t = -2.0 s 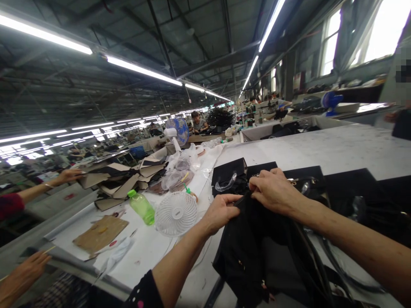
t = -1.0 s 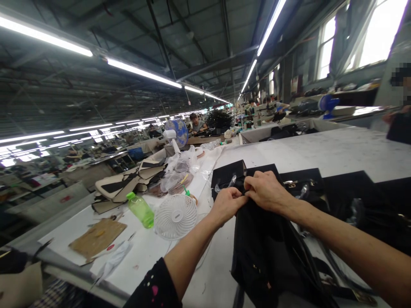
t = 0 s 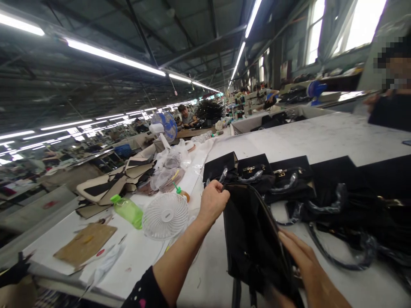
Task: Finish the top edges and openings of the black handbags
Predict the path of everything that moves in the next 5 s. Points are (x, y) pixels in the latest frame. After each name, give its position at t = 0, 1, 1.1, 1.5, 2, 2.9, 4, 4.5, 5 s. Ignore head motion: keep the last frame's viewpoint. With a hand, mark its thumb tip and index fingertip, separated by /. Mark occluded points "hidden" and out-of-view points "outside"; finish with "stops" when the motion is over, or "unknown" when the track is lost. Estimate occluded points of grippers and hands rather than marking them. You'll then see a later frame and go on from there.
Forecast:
black handbag: (256, 244) (270, 225) (271, 225) (267, 221) (266, 215) (264, 215) (264, 210) stops
left hand: (224, 193)/(223, 193) (257, 198)/(253, 197) (256, 196)/(253, 196) (257, 189)/(254, 192) (256, 182)/(253, 186) (255, 180)/(251, 183) (233, 184)/(235, 181) stops
right hand: (293, 268)/(288, 230) (311, 229)/(291, 192) (309, 228)/(291, 192) (291, 197)/(296, 190) (286, 184)/(286, 183) (268, 181)/(270, 184) (262, 178)/(264, 182) stops

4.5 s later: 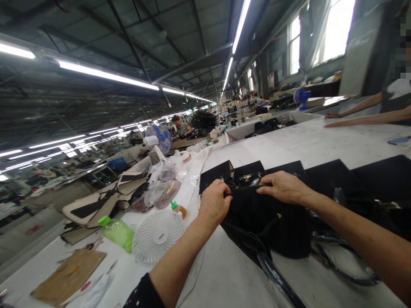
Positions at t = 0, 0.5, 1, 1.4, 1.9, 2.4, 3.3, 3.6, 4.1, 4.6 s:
black handbag: (265, 222) (265, 223) (264, 223) (266, 224) (266, 225) (265, 227) (268, 229) (268, 228) (268, 230) (268, 234)
right hand: (259, 188)/(261, 192) (257, 188)/(262, 193) (257, 188)/(260, 192) (256, 187)/(265, 195) (255, 189)/(267, 197) (234, 191)/(237, 192) (244, 188)/(238, 187) (241, 188)/(238, 188) (231, 189)/(237, 190) (231, 193)/(232, 191)

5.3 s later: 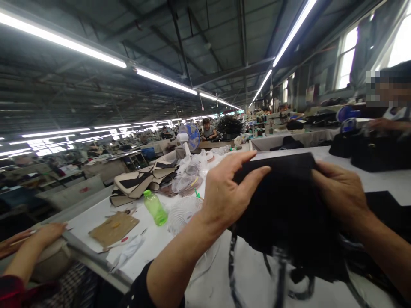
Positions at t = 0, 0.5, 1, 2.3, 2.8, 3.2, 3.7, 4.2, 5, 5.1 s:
black handbag: (286, 214) (284, 224) (266, 247) (259, 246) stops
left hand: (266, 169)/(259, 155) (246, 242)/(240, 218) (235, 252)/(237, 248) (229, 229)/(229, 230) (229, 230)/(229, 231) (227, 230)/(229, 233) (230, 226)/(232, 228) (240, 215)/(241, 209) (256, 208)/(251, 209) (256, 207)/(251, 211)

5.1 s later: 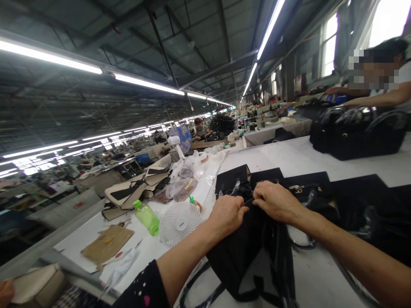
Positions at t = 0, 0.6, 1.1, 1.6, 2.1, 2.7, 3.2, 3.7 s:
black handbag: (250, 248) (255, 249) (251, 244) (253, 248) (271, 239) (282, 233) stops
left hand: (247, 207)/(242, 212) (246, 209)/(260, 202) (252, 199)/(250, 203) (248, 201)/(248, 205) (244, 204)/(252, 203) (246, 208)/(254, 196) (243, 205)/(244, 199) (256, 201)/(251, 203)
right hand: (257, 200)/(260, 205) (262, 195)/(267, 198) (269, 188)/(267, 185) (277, 264)/(265, 220) (316, 236)/(309, 220) (303, 218)/(301, 216) (303, 217)/(300, 216) (296, 213)/(297, 212)

